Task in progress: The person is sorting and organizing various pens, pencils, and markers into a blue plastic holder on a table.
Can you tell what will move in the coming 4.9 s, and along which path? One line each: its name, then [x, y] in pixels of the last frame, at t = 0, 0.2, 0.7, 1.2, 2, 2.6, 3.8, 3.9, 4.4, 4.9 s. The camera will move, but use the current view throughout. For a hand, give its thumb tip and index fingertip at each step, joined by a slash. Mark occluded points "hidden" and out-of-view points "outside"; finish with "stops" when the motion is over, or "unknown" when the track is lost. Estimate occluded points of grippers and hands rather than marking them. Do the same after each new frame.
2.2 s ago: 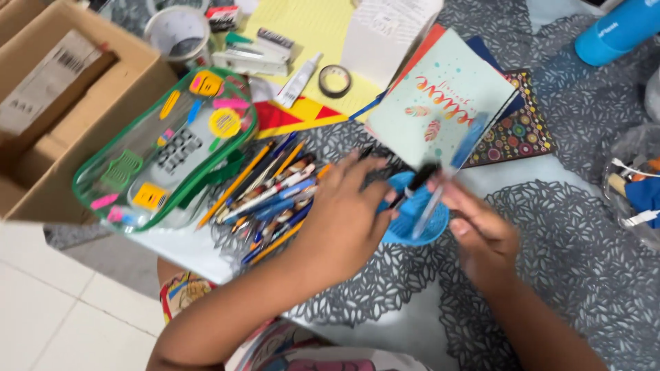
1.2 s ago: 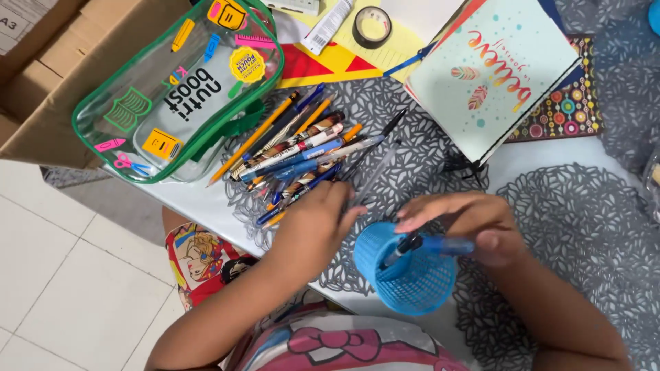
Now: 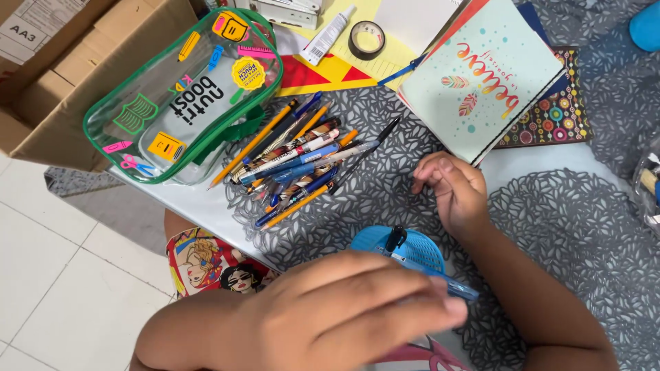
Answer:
slim black pen: [366, 154] [366, 154] [366, 154] [379, 174] [453, 289] [435, 259] [411, 271] stops
short yellow pencil: [296, 206] [296, 206] [296, 206] [296, 206] [296, 206] [296, 206] [284, 227] [278, 227] [252, 259] hidden
left hand: [401, 339]/[441, 304] [400, 327]/[432, 268] [391, 337]/[417, 257] [394, 131]/[391, 119] [454, 271]/[441, 215] [416, 288]/[406, 235] [257, 251]/[252, 241] [247, 247]/[242, 237] [213, 278]/[194, 267] [381, 296]/[404, 274]
right hand: [449, 161]/[425, 176] [446, 160]/[423, 176] [445, 160]/[420, 175] [445, 161]/[420, 175] [441, 161]/[424, 176] [440, 163]/[417, 177] [440, 155]/[419, 171] [440, 156]/[420, 170] [439, 158]/[419, 173] [436, 165]/[416, 178]

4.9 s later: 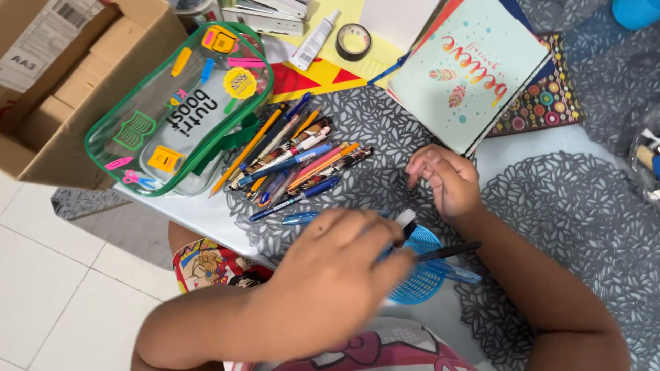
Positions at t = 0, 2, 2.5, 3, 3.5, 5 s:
blue plastic mesh pen holder: [412, 268] [358, 239] [353, 223] [350, 220] [368, 232] [365, 258]
clear pen with light blue cap and grip: [306, 217] [268, 299] [338, 237] [399, 244] stops
dark blue ballpoint pen: [295, 199] [295, 199] [295, 199] [295, 199] [317, 188] [384, 273]
left hand: [384, 283]/[405, 259] [66, 331]/[70, 299] [345, 283]/[343, 247] [348, 277]/[317, 154] [322, 199]/[324, 168] [364, 304]/[364, 212]
right hand: [435, 156]/[416, 170] [372, 266]/[342, 204] [355, 247]/[333, 187] [362, 241]/[335, 191] [365, 251]/[336, 218] [445, 304]/[375, 183]

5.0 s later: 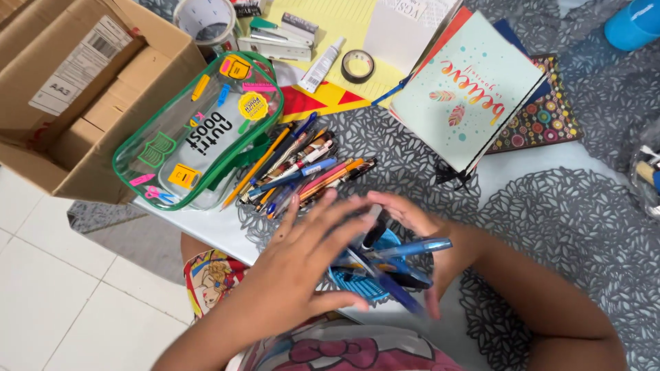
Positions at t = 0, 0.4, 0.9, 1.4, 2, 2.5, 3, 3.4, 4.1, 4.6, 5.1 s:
dark blue ballpoint pen: [385, 280] [366, 314] [384, 314] [385, 333] [361, 265] [365, 278] stops
dark patterned pen: [346, 176] [346, 176] [346, 176] [346, 176] [346, 176] [346, 176] [382, 162] [381, 148] [361, 240] [360, 279] [360, 279]
orange pen: [332, 178] [332, 178] [332, 178] [332, 178] [332, 178] [332, 178] [332, 178] [332, 178] [332, 178] [335, 171] [339, 165]
left hand: [366, 311]/[364, 221] [361, 321]/[362, 233] [362, 327]/[371, 314] [366, 353]/[379, 321] [370, 279]/[370, 250] [361, 275]/[358, 235] [367, 174]/[372, 158] [374, 160]/[369, 146] [364, 261]/[349, 224] [371, 240]/[354, 200] [361, 161]/[360, 147]
right hand: [446, 312]/[377, 193] [444, 316]/[381, 188] [478, 279]/[426, 161] [488, 287]/[456, 148] [413, 300]/[395, 190] [433, 277]/[387, 204] [393, 169]/[386, 150] [388, 157]/[384, 138] [381, 247]/[371, 213] [405, 222]/[400, 185] [378, 162]/[370, 141]

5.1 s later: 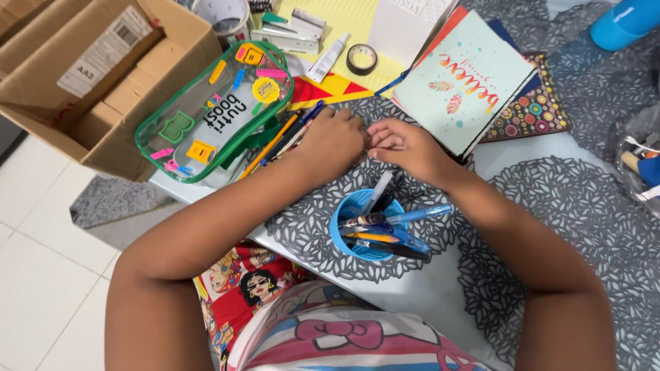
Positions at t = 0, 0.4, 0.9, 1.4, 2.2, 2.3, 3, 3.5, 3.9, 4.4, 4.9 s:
orange pen: [338, 156] [340, 153] [393, 132] [376, 194] [365, 212] stops
pink pencil: hidden hidden hidden hidden [330, 163] [339, 158] [355, 121] [454, 98] [407, 136] [458, 116] [421, 182]
left hand: [358, 157]/[357, 144] [369, 132]/[360, 125] [415, 91]/[400, 63] [384, 185]/[379, 160] [331, 155]/[328, 149] [332, 161]/[331, 158] [360, 127]/[350, 117] [439, 128]/[422, 76] [333, 148]/[323, 117] [484, 128]/[487, 83] [417, 206]/[420, 181]
right hand: [375, 157]/[367, 138] [380, 136]/[369, 116] [417, 118]/[429, 56] [397, 196]/[398, 148] [397, 130]/[385, 113] [378, 143]/[367, 129] [376, 124]/[365, 111] [548, 110]/[553, 92] [511, 168]/[528, 153] [403, 191]/[400, 173] [428, 181]/[407, 144]

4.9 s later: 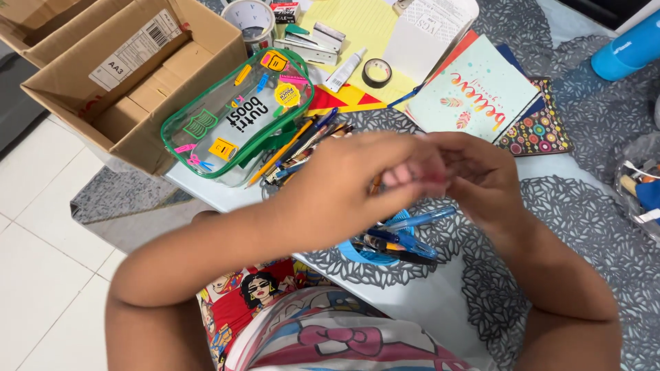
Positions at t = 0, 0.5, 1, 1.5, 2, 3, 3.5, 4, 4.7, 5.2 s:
pink pencil: [431, 183] [389, 203] [377, 225] [385, 229] stops
navy marker with pale blue cap: hidden hidden hidden [338, 148] [348, 130] [407, 126] [415, 192] [389, 220] [396, 210] [396, 210]
smoky gray pen with dark cap: hidden hidden hidden hidden hidden hidden [333, 160] [333, 160] [333, 160] [357, 138]
left hand: [432, 196]/[436, 174] [397, 217]/[390, 198] [365, 231]/[363, 200] [334, 160]/[329, 143] [345, 134]/[338, 125] [380, 119]/[390, 93] [383, 227]/[383, 203] [377, 242]/[374, 209] [337, 171]/[335, 150] [345, 149]/[347, 138]
right hand: [439, 181]/[420, 147] [420, 187]/[404, 159] [410, 141]/[386, 134] [356, 156]/[349, 136] [368, 128]/[364, 122] [438, 171]/[432, 148] [453, 179]/[457, 150] [401, 230]/[394, 199] [440, 134]/[404, 130] [363, 152]/[357, 131]

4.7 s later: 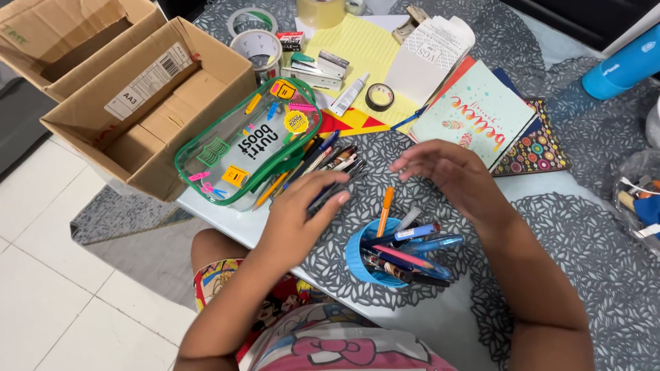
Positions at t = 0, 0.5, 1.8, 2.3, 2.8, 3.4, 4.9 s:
smoky gray pen with dark cap: [343, 177] [359, 164] [401, 224] [396, 227] stops
white patterned pen with brown cap: [332, 169] [332, 169] [332, 169] [343, 155] [348, 148] [417, 154] [407, 225]
gray pen with royal blue ends: [324, 205] [324, 205] [324, 205] hidden hidden hidden [353, 153]
left hand: [344, 198]/[342, 179] [347, 173]/[349, 163] [370, 233]/[368, 217] [343, 171]/[345, 167] [345, 171]/[346, 167] [394, 166]/[383, 132] [356, 170]/[343, 160]
right hand: [441, 164]/[406, 159] [364, 176]/[358, 157] [417, 234]/[408, 206] [379, 164]/[371, 149] [365, 173]/[359, 159] [449, 151]/[444, 145] [424, 163]/[413, 151]

